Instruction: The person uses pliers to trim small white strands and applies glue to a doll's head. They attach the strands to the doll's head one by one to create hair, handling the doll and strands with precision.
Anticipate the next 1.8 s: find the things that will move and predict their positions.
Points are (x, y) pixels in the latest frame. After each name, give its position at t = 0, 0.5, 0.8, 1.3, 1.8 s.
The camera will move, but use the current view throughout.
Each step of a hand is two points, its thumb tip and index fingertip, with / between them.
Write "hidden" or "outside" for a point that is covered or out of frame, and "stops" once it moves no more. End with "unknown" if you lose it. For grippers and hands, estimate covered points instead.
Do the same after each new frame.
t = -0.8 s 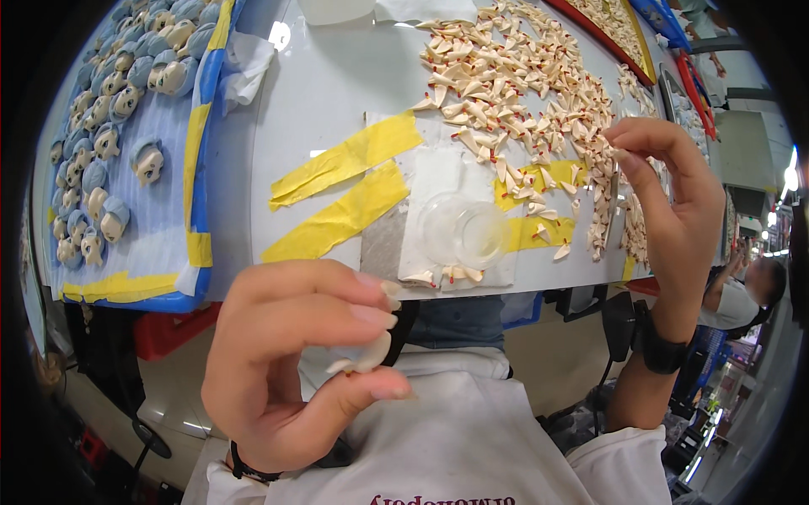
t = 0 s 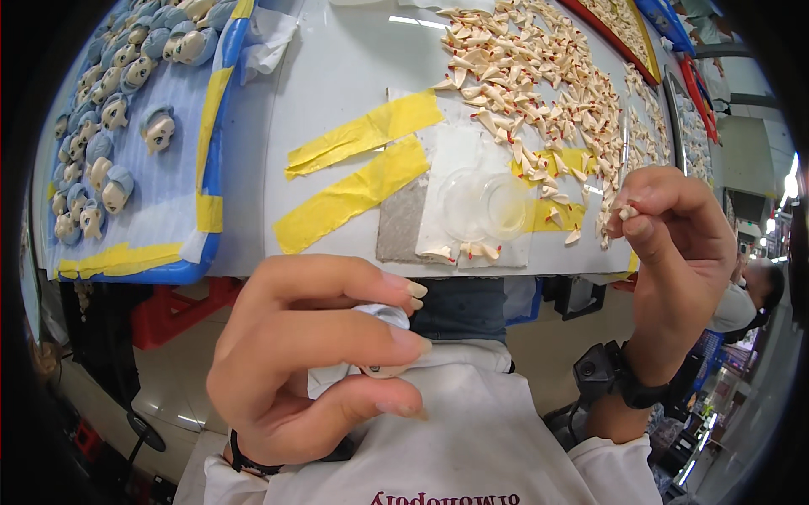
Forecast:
doll head with blue hair: (383, 338) (378, 355) (399, 336) (431, 352) (446, 359)
small cream pointed doll piece with red tip: (626, 211) (526, 217) (525, 217) (472, 345) (491, 352)
left hand: (422, 412)/(381, 339) (407, 391)/(377, 313) (444, 398)/(398, 286) (469, 427)/(415, 288) (487, 404)/(463, 318)
right hand: (628, 217)/(642, 199) (550, 226)/(565, 212) (556, 227)/(571, 213) (497, 345)/(518, 335) (490, 464)/(549, 278)

